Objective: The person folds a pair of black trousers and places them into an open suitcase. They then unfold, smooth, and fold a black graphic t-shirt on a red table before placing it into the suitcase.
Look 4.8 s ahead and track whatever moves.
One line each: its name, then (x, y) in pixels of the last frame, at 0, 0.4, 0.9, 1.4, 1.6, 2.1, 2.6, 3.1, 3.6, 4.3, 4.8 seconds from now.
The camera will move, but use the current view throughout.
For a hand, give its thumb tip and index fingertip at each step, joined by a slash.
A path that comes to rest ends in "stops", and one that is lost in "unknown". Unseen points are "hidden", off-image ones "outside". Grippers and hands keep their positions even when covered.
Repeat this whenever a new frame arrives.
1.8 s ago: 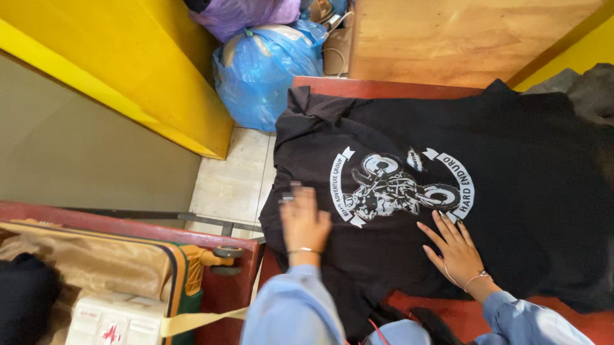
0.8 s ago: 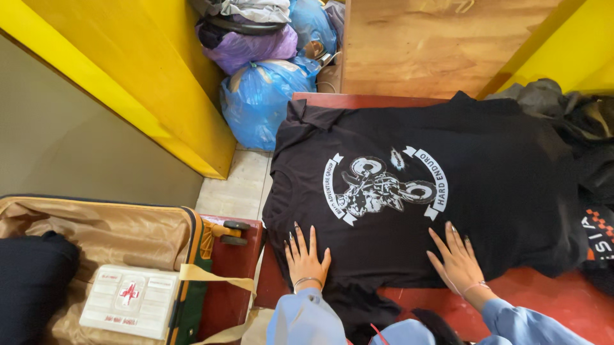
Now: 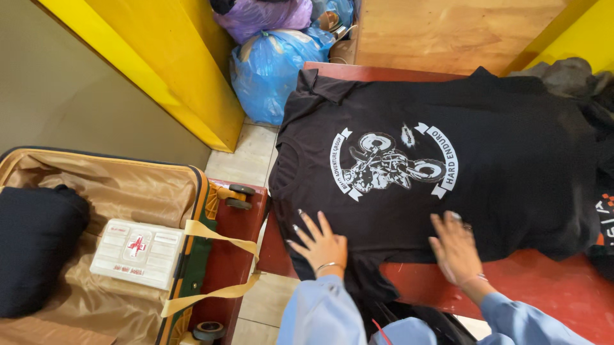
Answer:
black t-shirt with white motorcycle graphic: (427, 172) (427, 171) (429, 171) (430, 173) (430, 173) (429, 172) (428, 176) (437, 196) (561, 261) (519, 262) (455, 193)
left hand: (337, 235)/(322, 211) (343, 250)/(336, 224) (414, 245)/(403, 215) (326, 258)/(316, 236) (360, 261)/(351, 228) (355, 261)/(360, 244) (366, 245)/(361, 230) (343, 235)/(320, 214) (332, 221)/(277, 212) (358, 79)/(292, 51) (320, 62)/(316, 83)
right hand: (433, 240)/(437, 216) (432, 271)/(422, 215) (420, 221)/(415, 195) (452, 243)/(465, 218) (437, 267)/(442, 226) (525, 243)/(512, 222) (546, 227)/(531, 227) (568, 250)/(557, 220) outside outside (599, 120)/(592, 93)

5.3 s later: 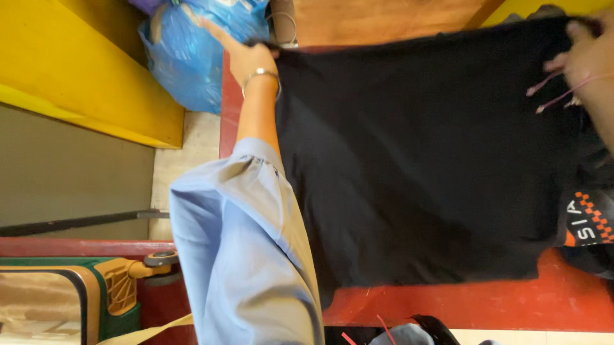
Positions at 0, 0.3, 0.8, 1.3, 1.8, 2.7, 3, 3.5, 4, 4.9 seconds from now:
black t-shirt with white motorcycle graphic: (408, 163) (388, 169) (391, 188) (394, 214) (393, 218) (379, 206) (376, 201) (373, 205) (388, 204) (364, 202)
dark hoodie with orange print: (587, 211) (587, 211) (587, 211) (587, 211) (587, 211) (587, 211) (587, 211) (587, 211) (612, 191) (590, 183)
left hand: (256, 52)/(198, 22) (309, 98)/(286, 62) (281, 242)/(270, 215) (279, 281)/(264, 258) (312, 264)/(298, 246) (278, 232)/(269, 220) (329, 208)/(320, 182) (276, 232)/(261, 213) (382, 220)/(378, 201) (431, 194)/(426, 183)
right hand: (557, 43)/(572, 30) (508, 87)/(541, 49) (441, 263)/(442, 235) (445, 307)/(453, 275) (518, 282)/(541, 262) (496, 225)/(523, 205) (380, 219)/(379, 189) (398, 219)/(405, 191) (527, 200)/(565, 192) (535, 232)/(525, 185)

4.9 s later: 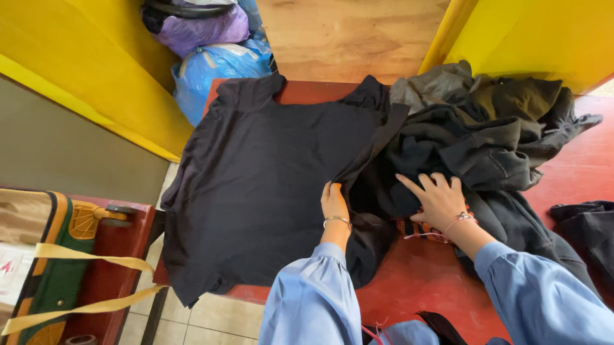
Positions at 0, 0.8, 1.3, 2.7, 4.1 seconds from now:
black t-shirt with white motorcycle graphic: (283, 187) (284, 195) (287, 184) (280, 204) (274, 198)
dark hoodie with orange print: (465, 182) (501, 180) (484, 186) stops
left hand: (335, 183)/(338, 177) (391, 232)/(386, 203) (360, 220)/(355, 206) (203, 275)/(205, 270) (172, 227)/(169, 226)
right hand: (414, 217)/(401, 176) (454, 218)/(456, 176) (381, 236)/(393, 217) (430, 280)/(425, 270) (450, 242)/(457, 246)

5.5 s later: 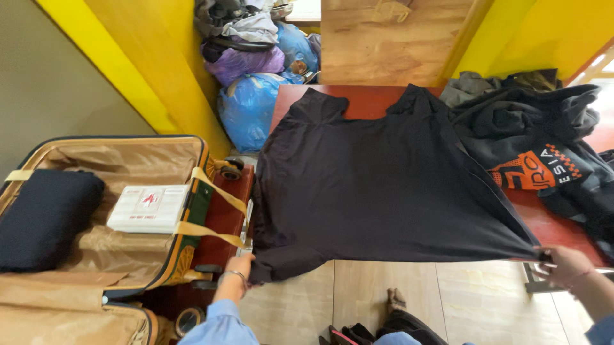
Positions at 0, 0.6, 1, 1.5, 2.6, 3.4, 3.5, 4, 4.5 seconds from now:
black t-shirt with white motorcycle graphic: (374, 187) (375, 168) (378, 173) (373, 171) (376, 163) (384, 174) (382, 177) (378, 192) (374, 196)
left hand: (251, 254)/(253, 262) (305, 205)/(302, 194) (303, 214)/(292, 201) (288, 185)/(264, 184) (279, 152)/(275, 149) (288, 209)/(275, 214) (284, 215)/(272, 219) (258, 241)/(257, 235) (286, 230)/(281, 212)
right hand: (536, 247)/(531, 241) (484, 190)/(485, 179) (433, 207)/(425, 194) (421, 187)/(424, 176) (460, 171)/(463, 166) (463, 225)/(451, 203) (472, 224)/(461, 207) (489, 238)/(474, 226) (459, 222)/(458, 211)

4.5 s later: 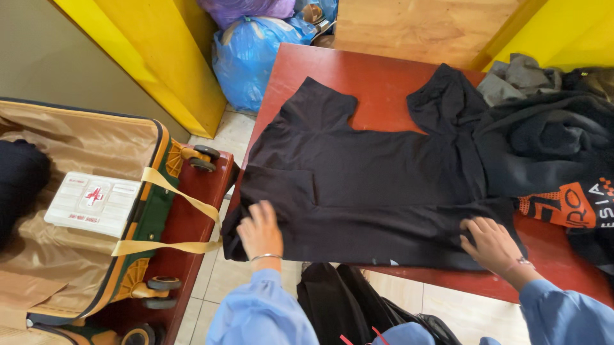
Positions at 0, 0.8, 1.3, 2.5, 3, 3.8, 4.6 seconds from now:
left hand: (266, 222)/(262, 202) (319, 241)/(305, 203) (318, 239)/(305, 203) (318, 240)/(305, 204) (314, 227)/(304, 197) (326, 219)/(312, 197) (301, 230)/(287, 207)
right hand: (461, 238)/(462, 225) (439, 227)/(456, 200) (401, 228)/(390, 205) (462, 212)/(471, 196) (444, 201)/(442, 184) (425, 221)/(429, 199) (447, 234)/(453, 207)

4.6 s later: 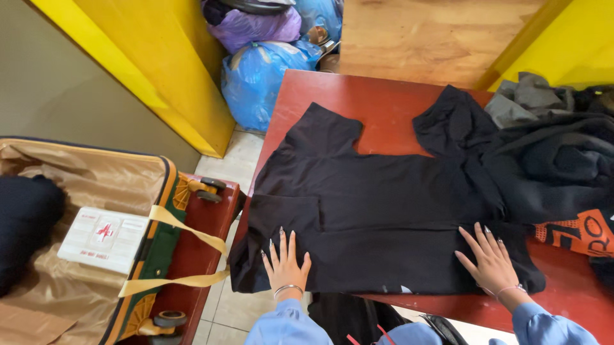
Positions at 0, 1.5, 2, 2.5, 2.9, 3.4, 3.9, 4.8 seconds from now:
black t-shirt with white motorcycle graphic: (379, 222) (392, 217) (387, 220) (397, 197) (402, 197) (374, 181) (365, 181) (360, 170)
left hand: (306, 254)/(292, 232) (281, 215)/(276, 198) (262, 210)/(267, 201) (295, 117)/(304, 112) (312, 129)/(320, 125) (333, 119)/(341, 122) (320, 105)/(317, 103) (320, 92)/(316, 93)
right hand: (458, 257)/(463, 228) (470, 232)/(480, 220) (487, 232)/(488, 222) (519, 197)/(532, 191) (510, 184)/(521, 174) (357, 137)/(364, 111) (355, 118)/(364, 118) (355, 116)/(361, 109)

